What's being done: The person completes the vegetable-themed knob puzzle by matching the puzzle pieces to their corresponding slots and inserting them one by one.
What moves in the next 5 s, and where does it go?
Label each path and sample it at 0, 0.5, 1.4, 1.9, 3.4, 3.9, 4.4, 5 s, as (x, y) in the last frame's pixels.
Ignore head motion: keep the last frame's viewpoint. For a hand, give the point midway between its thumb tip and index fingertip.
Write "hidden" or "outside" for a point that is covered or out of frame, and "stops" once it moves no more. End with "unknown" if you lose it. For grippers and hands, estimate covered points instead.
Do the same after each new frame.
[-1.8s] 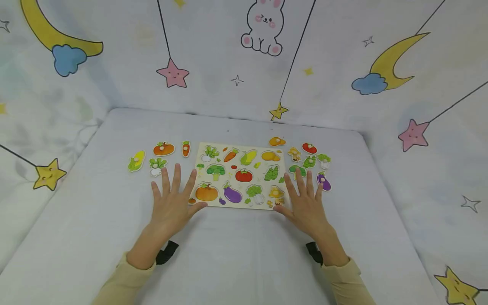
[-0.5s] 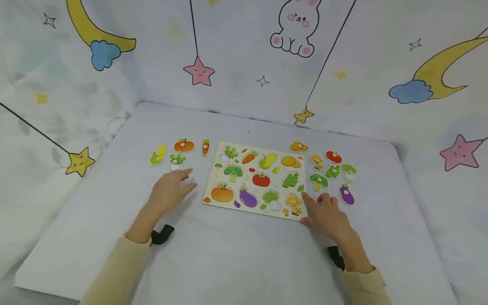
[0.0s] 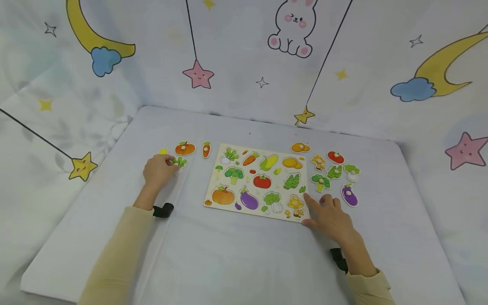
white radish puzzle piece: (178, 164) (179, 164) (221, 154) (230, 156) stops
left hand: (175, 163) (176, 165) (218, 153) (229, 153) (228, 154) (188, 146) (161, 157) (170, 152)

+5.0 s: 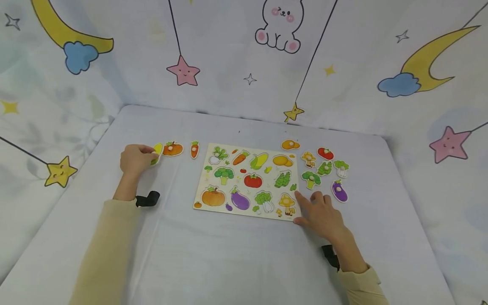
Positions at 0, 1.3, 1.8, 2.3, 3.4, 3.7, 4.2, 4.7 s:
yellow corn puzzle piece: (156, 154) (260, 160) stops
orange pumpkin puzzle piece: (172, 149) (172, 149) (172, 149) (172, 149) (173, 148) (173, 149) (178, 153) (209, 195)
left hand: (156, 154) (259, 158) (261, 159) (261, 159) (171, 146) (170, 148) (176, 153) (207, 192)

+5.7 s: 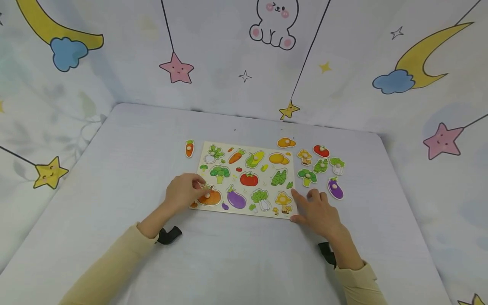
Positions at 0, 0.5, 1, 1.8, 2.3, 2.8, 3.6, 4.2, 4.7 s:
orange carrot puzzle piece: (189, 148) (189, 148) (190, 149) (215, 143) (236, 156) stops
left hand: (207, 187) (188, 144) (190, 148) (216, 143) (237, 155) (238, 155) (237, 152) (197, 169) (198, 182)

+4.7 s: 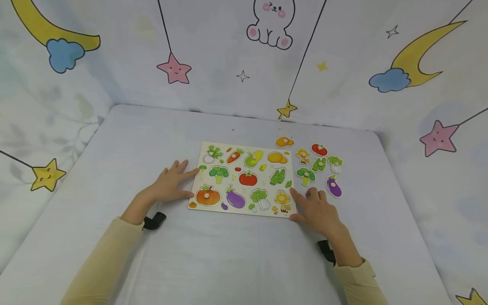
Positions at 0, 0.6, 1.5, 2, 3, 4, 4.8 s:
purple eggplant puzzle piece: (334, 186) (334, 186) (334, 186) (334, 186) (235, 199) stops
right hand: (294, 205) (297, 201) (335, 185) (333, 185) (233, 201) (259, 187) (306, 176)

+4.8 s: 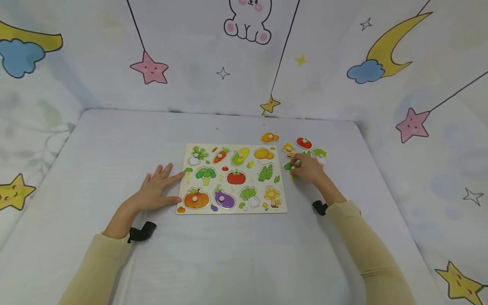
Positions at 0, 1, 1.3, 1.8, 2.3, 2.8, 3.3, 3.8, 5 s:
green broccoli puzzle piece: (292, 169) (265, 164) (225, 170) (205, 175) stops
green and white cabbage puzzle piece: (320, 156) (320, 156) (320, 156) (320, 156) (320, 156) (320, 156) (320, 156) (320, 155) (301, 160)
right hand: (293, 170) (266, 164) (226, 171) (205, 176) (205, 177) (220, 177) (306, 154) (322, 156) (303, 162)

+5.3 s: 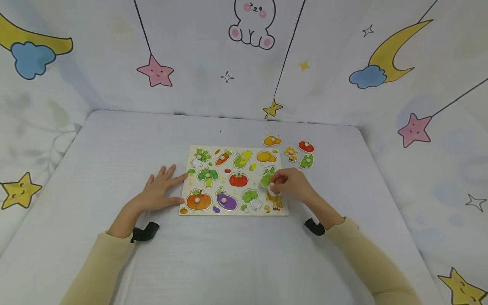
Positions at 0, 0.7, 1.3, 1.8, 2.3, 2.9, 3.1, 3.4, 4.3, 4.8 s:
green and white cabbage puzzle piece: (271, 184) (251, 198) stops
green pea pod puzzle piece: (307, 161) (307, 161) (307, 161) (307, 161) (306, 161) (306, 161) (304, 160) (277, 170) (267, 175) (268, 175)
right hand: (273, 185) (253, 202) (252, 201) (301, 156) (308, 161) (312, 160) (307, 160) (282, 168) (268, 177) (286, 156)

